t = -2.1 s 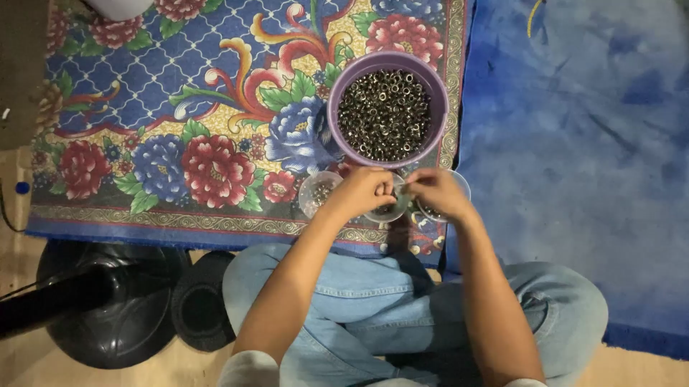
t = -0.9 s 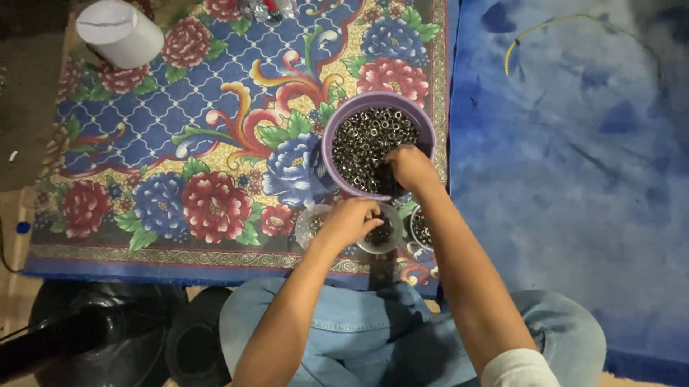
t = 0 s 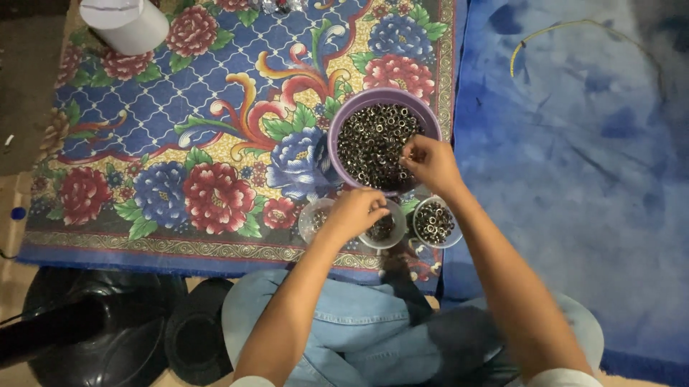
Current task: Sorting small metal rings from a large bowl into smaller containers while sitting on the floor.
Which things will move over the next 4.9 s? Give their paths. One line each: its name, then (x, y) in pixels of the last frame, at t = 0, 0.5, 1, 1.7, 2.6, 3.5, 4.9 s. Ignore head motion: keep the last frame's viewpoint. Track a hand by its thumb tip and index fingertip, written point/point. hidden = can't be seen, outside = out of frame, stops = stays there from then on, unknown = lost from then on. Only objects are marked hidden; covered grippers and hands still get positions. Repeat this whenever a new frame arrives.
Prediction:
small metal ring: (405, 159) (425, 201) hidden hidden hidden hidden hidden
left hand: (386, 216)/(386, 210) (382, 210)/(382, 204) (379, 217)/(376, 211) (383, 231)/(381, 220) (386, 230)/(383, 218) (386, 230)/(386, 217) (383, 207)/(380, 199)
right hand: (401, 164)/(402, 155) (428, 206)/(423, 197) (447, 213)/(444, 208) (415, 172)/(409, 167) (417, 158)/(413, 151) (439, 204)/(442, 197) (391, 153)/(392, 153)

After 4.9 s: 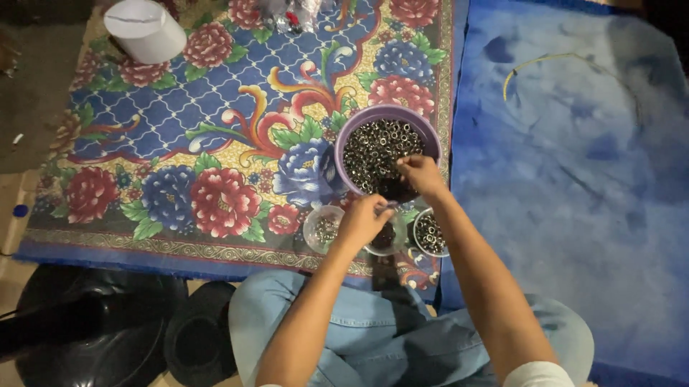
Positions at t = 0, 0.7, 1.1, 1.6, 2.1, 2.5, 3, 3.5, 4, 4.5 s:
small metal ring: (399, 162) (400, 204) (401, 211) hidden hidden hidden hidden hidden hidden hidden
left hand: (390, 213)/(387, 206) (394, 202)/(396, 199) (395, 212)/(393, 209) (398, 225)/(392, 224) (406, 228)/(405, 223) (403, 229)/(398, 225) (402, 222)/(404, 209) (401, 226)/(404, 219) (401, 221)/(402, 217) (393, 219)/(395, 216)
right hand: (397, 164)/(397, 164) (399, 212)/(398, 202) (400, 217)/(401, 209) (444, 231)/(439, 219) (406, 201)/(393, 212) (405, 202)/(396, 213) (406, 214)/(395, 206) (407, 222)/(398, 215) (402, 216)/(396, 212) (394, 213)/(395, 207)

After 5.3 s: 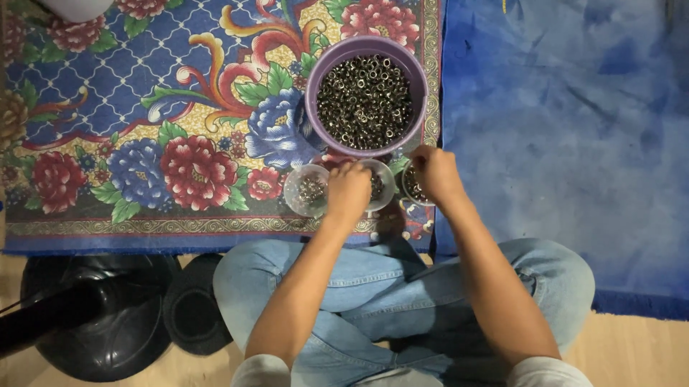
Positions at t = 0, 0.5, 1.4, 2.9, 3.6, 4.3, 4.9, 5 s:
left hand: (367, 183)/(368, 180) (362, 177)/(361, 172) (365, 114)/(362, 115) (359, 173)/(354, 169) (363, 170)/(360, 163) (371, 179)/(373, 170) stops
right hand: (416, 166)/(409, 158) (434, 174)/(427, 171) (407, 179)/(409, 178) (364, 178)/(358, 168) (366, 172)/(360, 168) (372, 177)/(370, 179) stops

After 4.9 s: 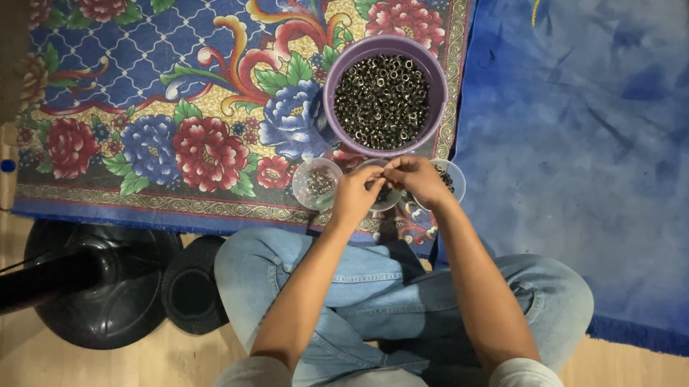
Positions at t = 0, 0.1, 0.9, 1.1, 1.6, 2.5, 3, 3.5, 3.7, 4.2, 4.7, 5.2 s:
small metal ring: hidden hidden hidden hidden hidden hidden hidden (382, 108) (374, 113) (368, 153) (365, 154) (362, 156)
left hand: (384, 180)/(384, 169) (383, 180)/(383, 170) (339, 182)/(334, 175) (356, 178)/(359, 169) (366, 173)/(368, 165) (375, 173)/(377, 161) (372, 169)/(375, 159) (366, 159)/(365, 151) (362, 152)/(363, 142) (360, 159)/(363, 155) (347, 157)/(347, 151) (356, 163)/(356, 157)
right hand: (385, 173)/(384, 171) (384, 173)/(384, 173) (392, 182)/(387, 173) (401, 172)/(398, 164) (403, 178)/(398, 168) (386, 120)/(385, 115) (379, 118)/(378, 116) (382, 105)/(381, 102) (375, 112)/(371, 108) (367, 160)/(367, 154) (359, 188)/(358, 182) (366, 157)/(360, 158)

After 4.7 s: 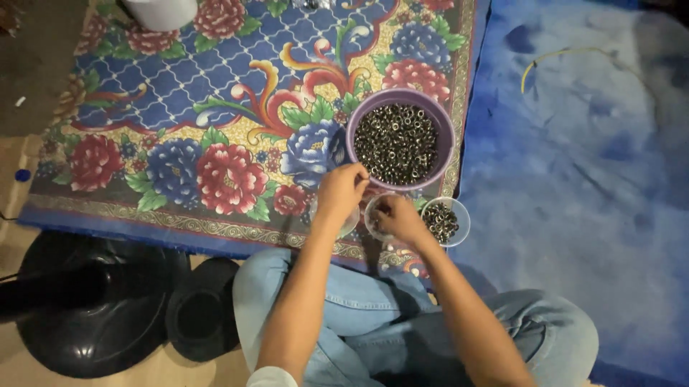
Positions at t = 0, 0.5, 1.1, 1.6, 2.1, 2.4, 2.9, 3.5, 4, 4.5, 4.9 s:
small metal ring: (382, 186) (380, 187) (425, 198) hidden hidden hidden hidden hidden hidden hidden hidden
small dark metal ring: hidden hidden hidden hidden hidden hidden hidden (398, 154) (398, 199) (395, 206) (397, 198)
left hand: (367, 187)/(368, 182) (375, 193)/(375, 188) (379, 200)/(379, 186) (378, 195)/(377, 184) (382, 199)/(383, 191) (387, 199)/(386, 189) (386, 190)/(385, 180) (385, 192)/(385, 183) (388, 209)/(390, 197) (391, 215)/(396, 203) (393, 204)/(396, 193)
right hand: (374, 218)/(372, 212) (383, 189)/(377, 190) (424, 200)/(423, 195) (448, 218)/(453, 214) (439, 204)/(433, 206) (405, 176)/(400, 172) (381, 153)/(380, 137) (399, 155)/(397, 150) (400, 202)/(401, 198) (392, 212)/(396, 207) (397, 200)/(401, 191)

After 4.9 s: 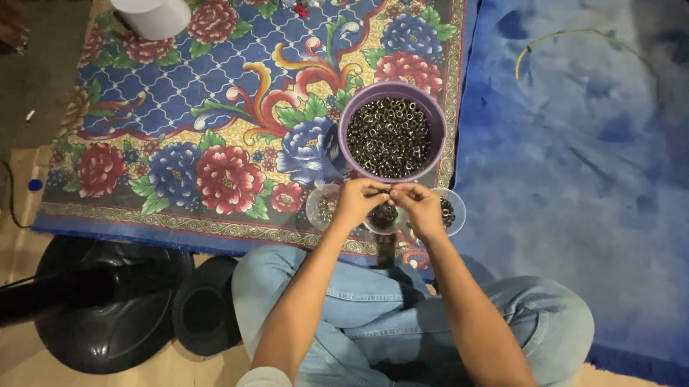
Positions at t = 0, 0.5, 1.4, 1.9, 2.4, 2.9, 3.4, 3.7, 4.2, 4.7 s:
left hand: (385, 198)/(387, 186) (383, 185)/(380, 171) (395, 200)/(392, 186) (388, 195)/(386, 183) (391, 201)/(390, 186) (390, 201)/(393, 197) (388, 208)/(389, 208) (391, 207)/(398, 192) (399, 201)/(402, 194) (395, 199)/(397, 194)
right hand: (389, 193)/(393, 185) (396, 194)/(393, 187) (401, 194)/(400, 183) (401, 197)/(400, 188) (423, 207)/(427, 203) (395, 208)/(396, 197) (406, 196)/(406, 191) (405, 199)/(404, 192) (404, 200)/(403, 197) (402, 197)/(401, 199)

